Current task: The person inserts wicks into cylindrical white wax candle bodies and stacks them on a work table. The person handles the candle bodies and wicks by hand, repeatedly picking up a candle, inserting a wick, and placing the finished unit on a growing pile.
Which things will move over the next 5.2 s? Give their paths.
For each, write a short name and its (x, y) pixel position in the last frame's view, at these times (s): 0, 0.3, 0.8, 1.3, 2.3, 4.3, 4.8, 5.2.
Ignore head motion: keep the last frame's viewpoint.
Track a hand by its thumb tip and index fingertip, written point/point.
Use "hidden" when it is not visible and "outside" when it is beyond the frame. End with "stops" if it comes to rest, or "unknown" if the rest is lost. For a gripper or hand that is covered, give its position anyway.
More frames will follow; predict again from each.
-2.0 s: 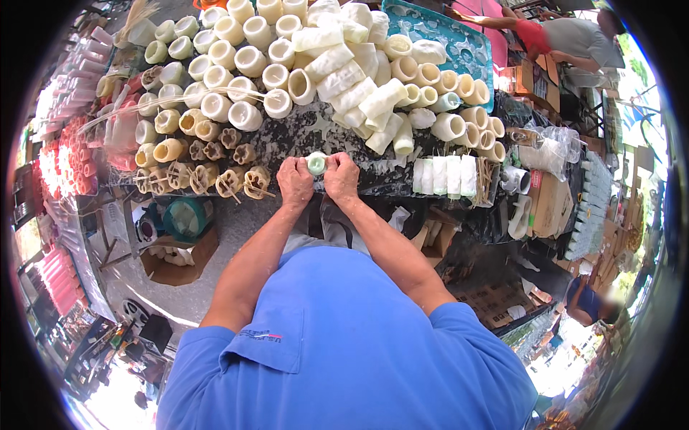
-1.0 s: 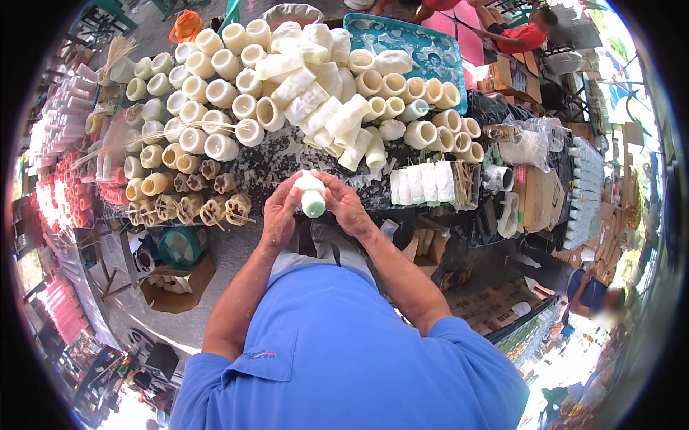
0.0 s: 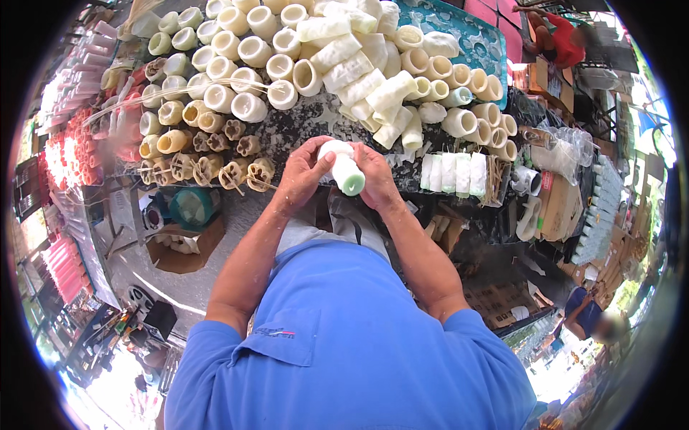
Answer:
white candle with green base: (348, 175) (318, 194) (345, 193) (487, 205) (489, 177) stops
white cylindrical candle mold: (335, 154) (331, 155) (318, 156) (310, 160) (357, 174) (321, 136) (315, 125) (325, 135)
left hand: (328, 148)/(335, 144) (320, 143)/(329, 144) (316, 126)/(321, 134) (304, 153)/(307, 140) (347, 175)/(353, 148) (328, 148)/(319, 150) (331, 143)/(327, 115) (336, 147)/(333, 126)
right hand: (355, 147)/(337, 146) (335, 157)/(330, 150) (346, 212)/(318, 176) (482, 203)/(495, 184) (401, 179)/(398, 156) (330, 141)/(339, 145) (372, 148)/(422, 107) (348, 153)/(401, 98)

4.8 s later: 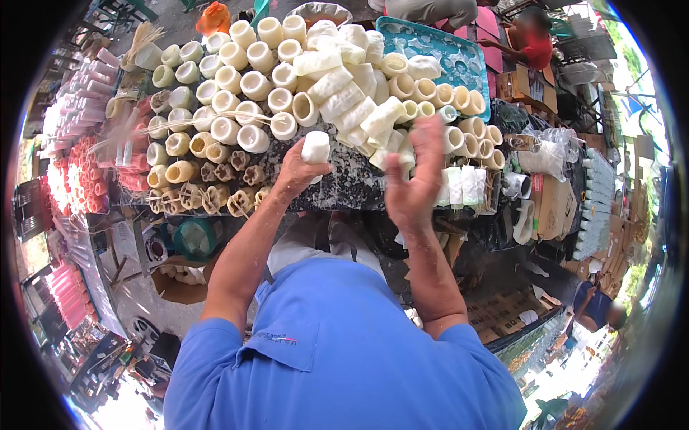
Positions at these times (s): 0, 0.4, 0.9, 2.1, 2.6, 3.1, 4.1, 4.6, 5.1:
white cylindrical candle mold: (315, 153) (325, 162) (324, 156) (363, 144) (331, 168) (350, 163) (194, 229) (152, 252) (141, 265)
left hand: (331, 168)/(326, 143) (336, 172)/(332, 153) (341, 160)/(330, 145) (280, 133)/(312, 134) (318, 135)/(333, 131) (342, 170)/(339, 136) (207, 219)/(183, 209) (160, 247)/(149, 243) (148, 259)/(140, 258)
right hand: (371, 169)/(411, 128) (350, 175)/(392, 122) (342, 169)/(361, 129) (365, 155)/(372, 132) (337, 172)/(330, 164) (349, 171)/(341, 160) (363, 204)/(358, 188) (168, 67)/(180, 60) (159, 23)/(174, 3)

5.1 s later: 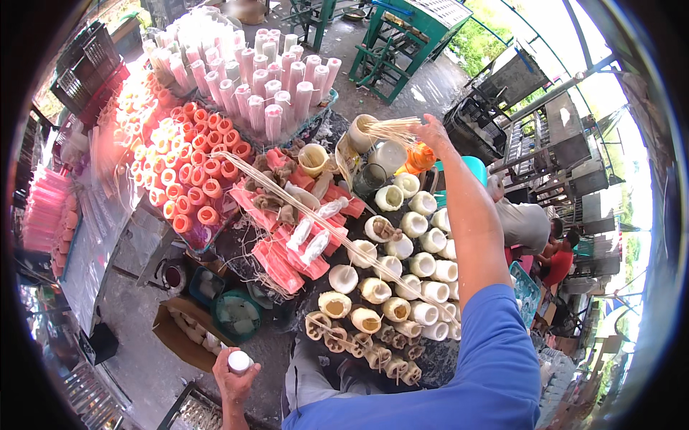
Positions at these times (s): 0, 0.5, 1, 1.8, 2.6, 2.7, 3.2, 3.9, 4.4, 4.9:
white cylindrical candle mold: (239, 363) (242, 346) (244, 340) (244, 341) (271, 334) (311, 335) (433, 367) (429, 353) (438, 359) (447, 364)
bundle of wicks: hidden hidden hidden (385, 125) (401, 193) (400, 240) (440, 362) (503, 373) (475, 376) (467, 363)
left hand: (258, 366)/(239, 354) (258, 350)/(240, 334) (261, 343)/(244, 328) (260, 343)/(243, 327) (281, 343)/(281, 317) (314, 346)/(322, 319) (447, 369)/(450, 353) (445, 356)/(440, 344) (486, 364)/(483, 366) (477, 363)/(474, 362)
right hand: (407, 124)/(422, 116) (394, 132)/(406, 120) (379, 147)/(387, 132) (385, 128)/(385, 124) (408, 177)/(394, 170) (400, 237)/(387, 230) (440, 382)/(446, 364) (497, 385)/(494, 379) (476, 386)/(467, 386) (464, 378)/(452, 382)

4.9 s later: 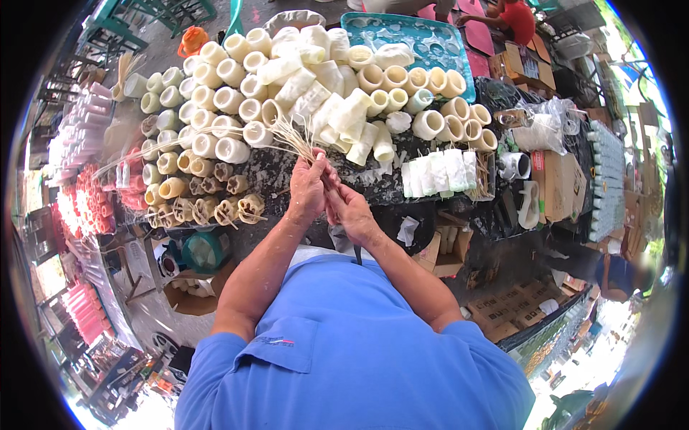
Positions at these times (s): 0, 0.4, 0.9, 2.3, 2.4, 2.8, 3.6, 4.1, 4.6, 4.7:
bundle of wicks: (311, 161) (293, 185) (304, 177) (283, 181) (285, 184) (319, 236) (316, 203) (315, 203) stops
left hand: (323, 153)/(322, 154) (285, 148)/(292, 158) (302, 130)/(303, 141) (274, 160)/(278, 157) (269, 160)/(271, 156) (307, 206)/(295, 182) (317, 201)/(325, 200) (311, 198)/(323, 197) (307, 194)/(317, 196) (306, 196)/(317, 198)
right hand: (335, 184)/(322, 197) (314, 217)/(317, 222) (317, 201)/(313, 212) (322, 189)/(317, 187) (324, 194)/(320, 191) (349, 211)/(344, 208) (320, 177)/(322, 162) (314, 186)/(314, 191) (310, 184)/(310, 188) (312, 180)/(312, 182)

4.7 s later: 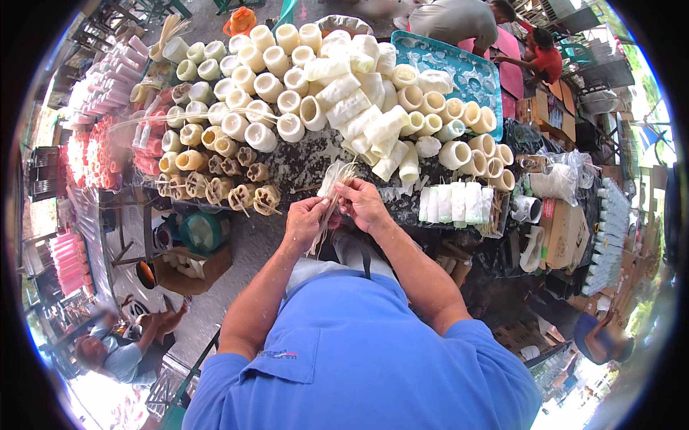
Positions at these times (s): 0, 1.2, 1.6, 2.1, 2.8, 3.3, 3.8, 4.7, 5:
bundle of wicks: (328, 207) (359, 201) (368, 205) (357, 233) (379, 213) (375, 214) (378, 211) (417, 178) (417, 178)
single wick: hidden hidden hidden hidden hidden (391, 210) (407, 218) (379, 205) (369, 206)
left hand: (327, 199)/(336, 203) (352, 215)/(357, 213) (352, 221)/(355, 216) (356, 236)/(356, 241) (381, 217)/(378, 220) (379, 214)/(376, 220) (383, 208)/(380, 215) (343, 177)/(329, 173) (345, 186)/(337, 176)
right hand: (336, 184)/(335, 186) (363, 191)/(362, 189) (382, 191)/(376, 195) (358, 220)/(356, 221) (395, 206)/(391, 204) (401, 208)/(398, 207) (439, 217)/(438, 217) (381, 210)/(382, 207) (375, 210)/(374, 206)

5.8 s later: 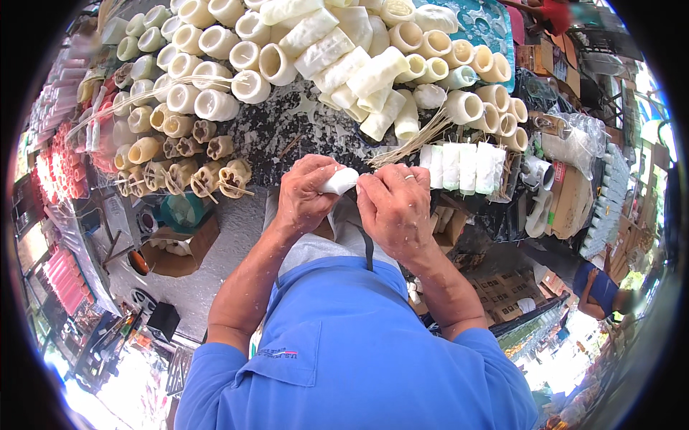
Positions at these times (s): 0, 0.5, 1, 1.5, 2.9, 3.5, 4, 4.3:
white cylindrical candle mold: (338, 182) (339, 182) (338, 188) (340, 189) (342, 191) (305, 175) (314, 183) (312, 174)
single wick: (357, 181) hidden hidden hidden hidden (297, 137) (301, 148) (291, 147)
left hand: (341, 189)/(345, 168) (346, 195)/(346, 164) (343, 198)/(345, 168) (345, 200)/(347, 167) (348, 203)/(347, 165) (289, 148)/(308, 149) (298, 167)/(313, 164) (286, 161)/(300, 158)
right hand: (364, 190)/(363, 183) (354, 191)/(353, 187) (356, 194)/(357, 191) (358, 193)/(356, 189) (362, 193)/(357, 191) (320, 196)/(321, 188) (325, 190)/(323, 186) (326, 187)/(316, 177)

